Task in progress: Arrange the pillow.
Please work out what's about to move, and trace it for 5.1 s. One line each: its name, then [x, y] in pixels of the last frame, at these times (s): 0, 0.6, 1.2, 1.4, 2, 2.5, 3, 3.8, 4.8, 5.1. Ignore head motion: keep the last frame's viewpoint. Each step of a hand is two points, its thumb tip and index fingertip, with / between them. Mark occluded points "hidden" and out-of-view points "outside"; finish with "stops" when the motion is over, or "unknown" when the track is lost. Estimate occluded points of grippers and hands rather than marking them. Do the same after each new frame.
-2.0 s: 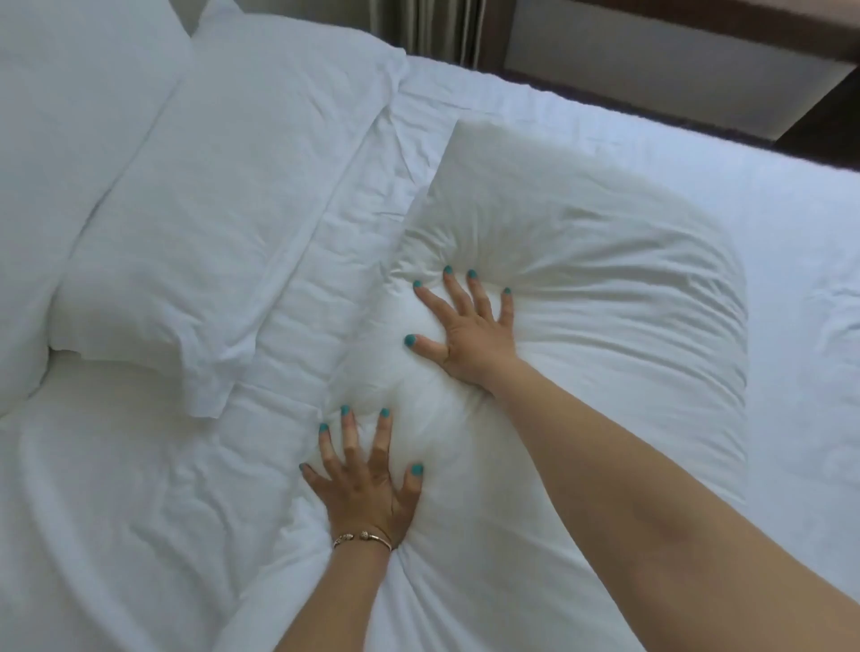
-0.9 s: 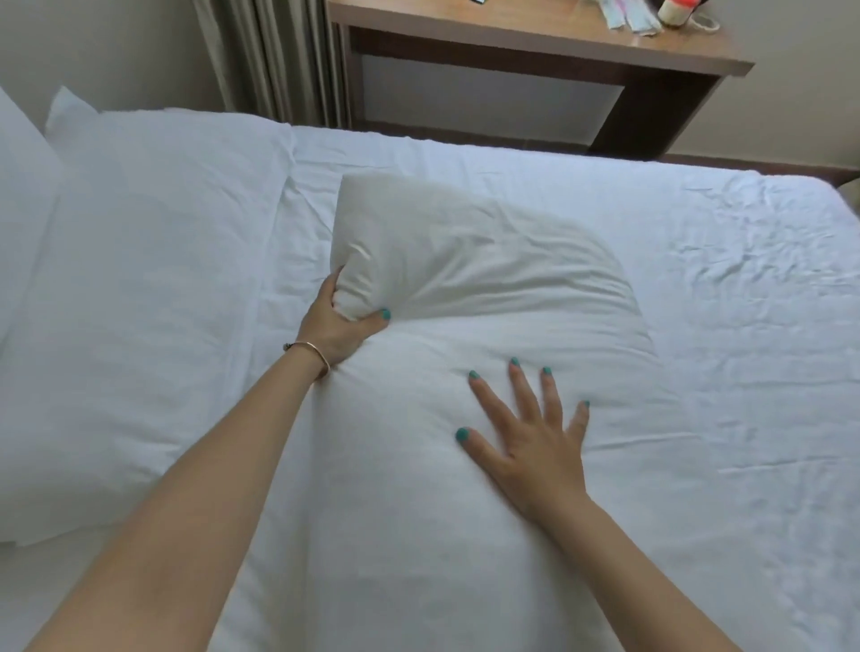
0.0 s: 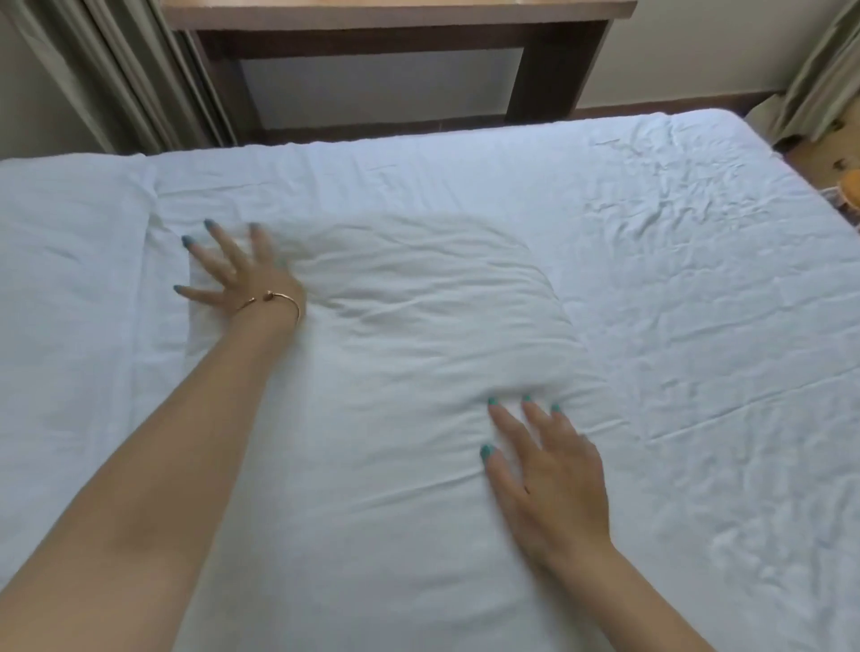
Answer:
left hand: [292, 258]/[266, 222] [347, 275]/[308, 246] [264, 269]/[231, 248] [412, 366]/[404, 324] [359, 427]/[314, 394] [353, 407]/[318, 368] [241, 543]/[181, 532] [409, 579]/[349, 535] outside outside
right hand: [490, 447]/[490, 397] [394, 268]/[401, 240] [490, 304]/[496, 281] [412, 349]/[405, 314] [497, 388]/[509, 350] [480, 378]/[492, 344] [612, 428]/[618, 404] [530, 542]/[537, 474] outside/[707, 620] outside/[605, 594]

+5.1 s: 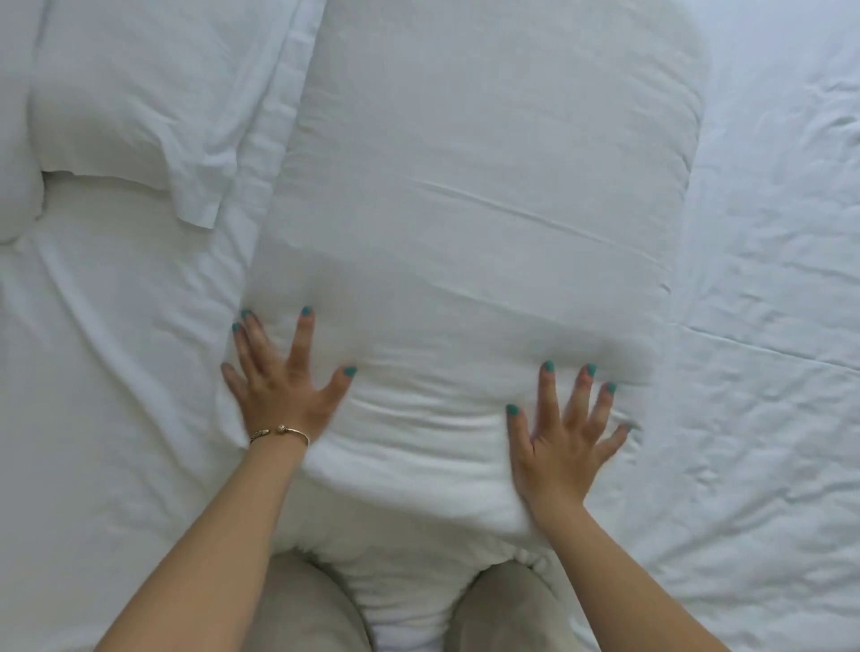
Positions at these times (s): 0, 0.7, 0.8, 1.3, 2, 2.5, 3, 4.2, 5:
large flat white pillow: [477, 202] [477, 202] [477, 202] [477, 202] [439, 258] [453, 264] [420, 281] outside outside
left hand: [347, 359]/[301, 310] [354, 359]/[319, 319] [354, 361]/[322, 320] [356, 368]/[326, 325] [277, 438]/[237, 337] [305, 427]/[256, 329] [282, 427]/[257, 336] outside outside
right hand: [515, 408]/[552, 364] [521, 393]/[559, 362] [524, 394]/[563, 367] [524, 394]/[570, 369] [509, 507]/[593, 549] [466, 472]/[582, 508] [461, 488]/[564, 505] outside outside

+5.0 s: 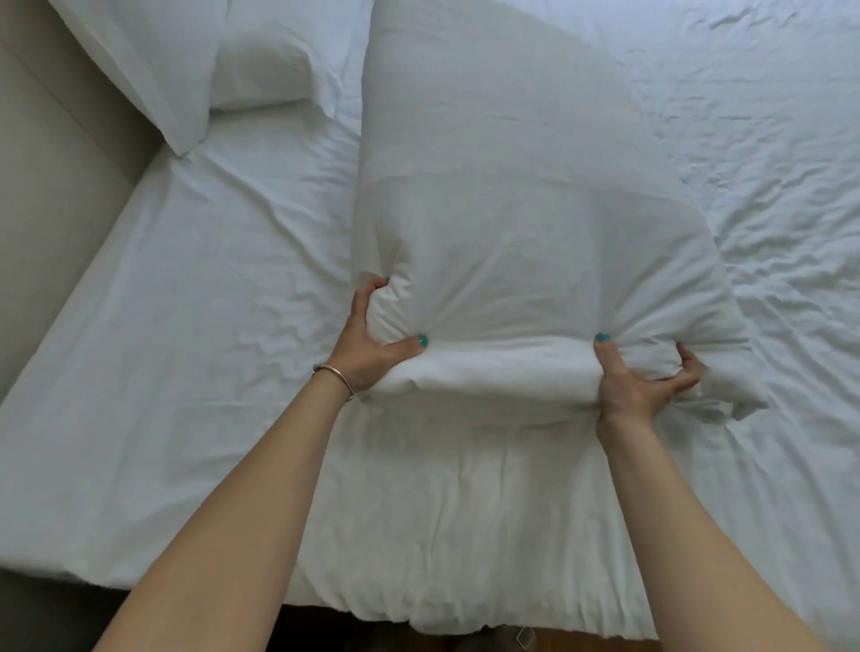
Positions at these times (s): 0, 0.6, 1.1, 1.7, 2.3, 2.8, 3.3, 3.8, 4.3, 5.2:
large flat white pillow: [524, 182] [371, 290] [380, 265] [431, 247] [403, 229] [29, 149] [70, 308] [33, 335] [142, 364] [241, 350]
left hand: [425, 346]/[391, 289] [228, 518]/[212, 429] [337, 351]/[318, 273] [305, 166]/[292, 173] [288, 176]/[285, 181] outside [28, 235]/[7, 205] [5, 268]/outside [111, 534]/[25, 556] outside
right hand: [600, 333]/[673, 344] [434, 561]/[533, 559] [480, 386]/[536, 345] [563, 239]/[602, 224] [536, 206]/[582, 189] [198, 85]/[316, 77] [219, 266]/[280, 249] [150, 341]/[148, 291] [157, 458]/[244, 362] [86, 332]/[86, 296]

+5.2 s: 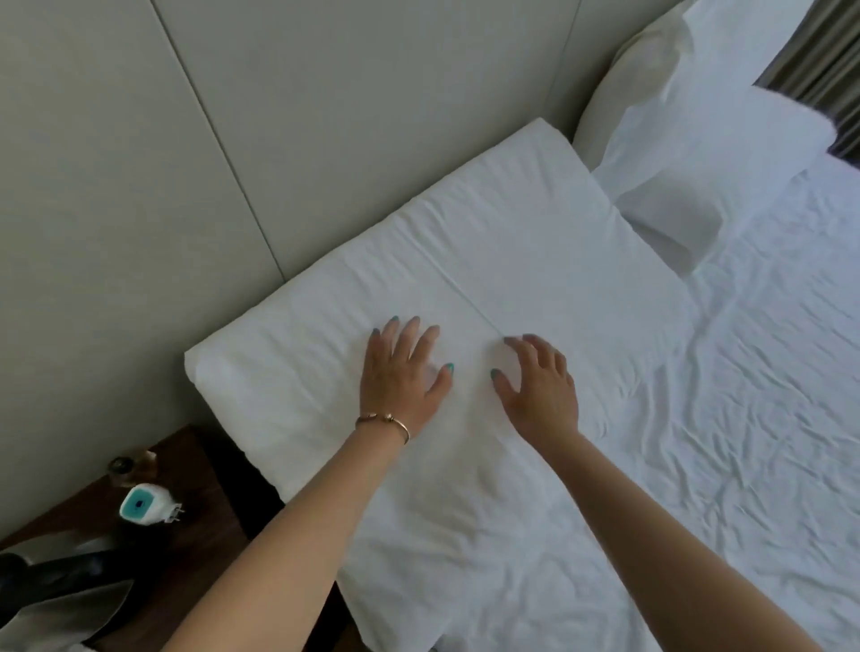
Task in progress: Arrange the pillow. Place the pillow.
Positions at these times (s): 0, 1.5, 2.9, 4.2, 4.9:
white pillow with flanged case: [672, 81] [672, 81] outside [665, 476] [682, 505]
left hand: [448, 366]/[430, 333] [530, 202]/[521, 175] outside [842, 480]/[843, 445] [676, 353]/[640, 299]
right hand: [497, 371]/[508, 342] [615, 98]/[698, 76] outside [826, 496]/[840, 468] outside

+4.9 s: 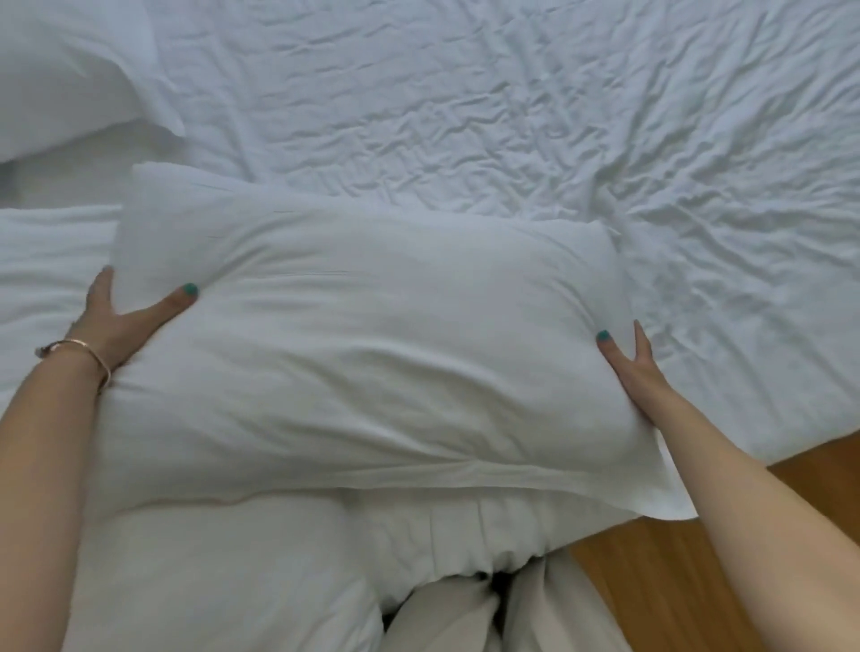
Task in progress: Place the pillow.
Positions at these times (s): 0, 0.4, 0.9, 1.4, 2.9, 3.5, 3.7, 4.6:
white pillow with flanged case: [376, 343] [523, 319] [548, 347] [548, 347] outside [81, 473] [63, 374] [63, 374]
left hand: [193, 295]/[126, 274] [260, 296]/[232, 272] [528, 309]/[509, 272] [437, 352]/[372, 337] outside outside outside [198, 421]/[173, 376]
right hand: [601, 330]/[637, 320] [812, 269]/[842, 250] [691, 294]/[695, 261] [777, 314]/[780, 293] unknown

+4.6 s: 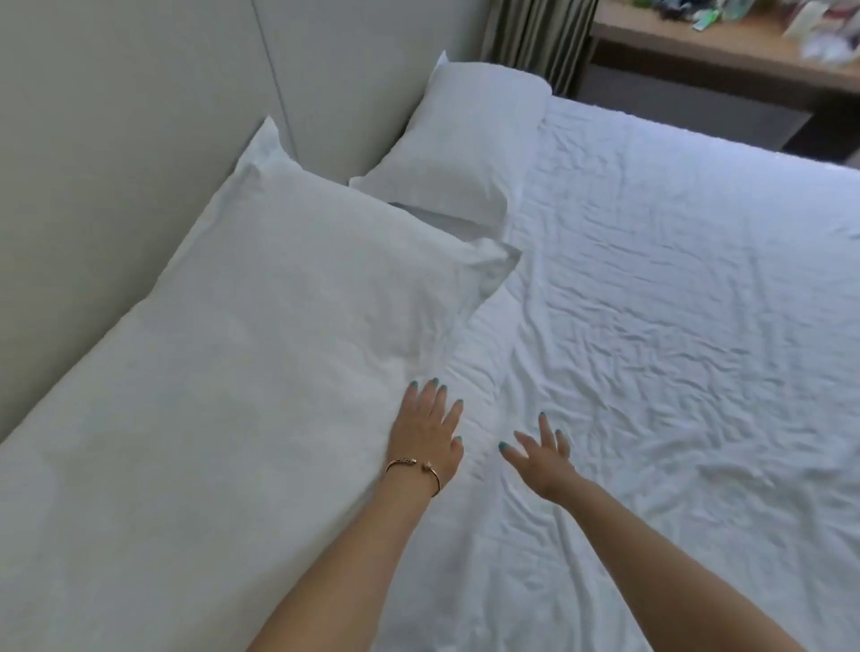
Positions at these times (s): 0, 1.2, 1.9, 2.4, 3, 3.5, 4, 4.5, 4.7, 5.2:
white pillow with flanged case: [464, 148] [503, 165] [585, 219] [666, 292] [707, 456] [717, 489] [755, 624] [712, 593] [712, 593] outside
left hand: [461, 432]/[460, 393] [504, 226]/[489, 215] [595, 317]/[596, 320] [751, 426]/[758, 430] [697, 533]/[648, 443] [687, 538]/[600, 475] outside/[663, 621] [724, 566]/[708, 516] [657, 599]/[596, 548] [742, 567]/[668, 495]
right hand: [501, 448]/[516, 431] [554, 328]/[561, 308] [642, 291]/[628, 286] [715, 394]/[706, 345] [751, 553]/[770, 539] [731, 578]/[751, 528] outside [740, 579]/[735, 533] [783, 628]/[803, 592] outside

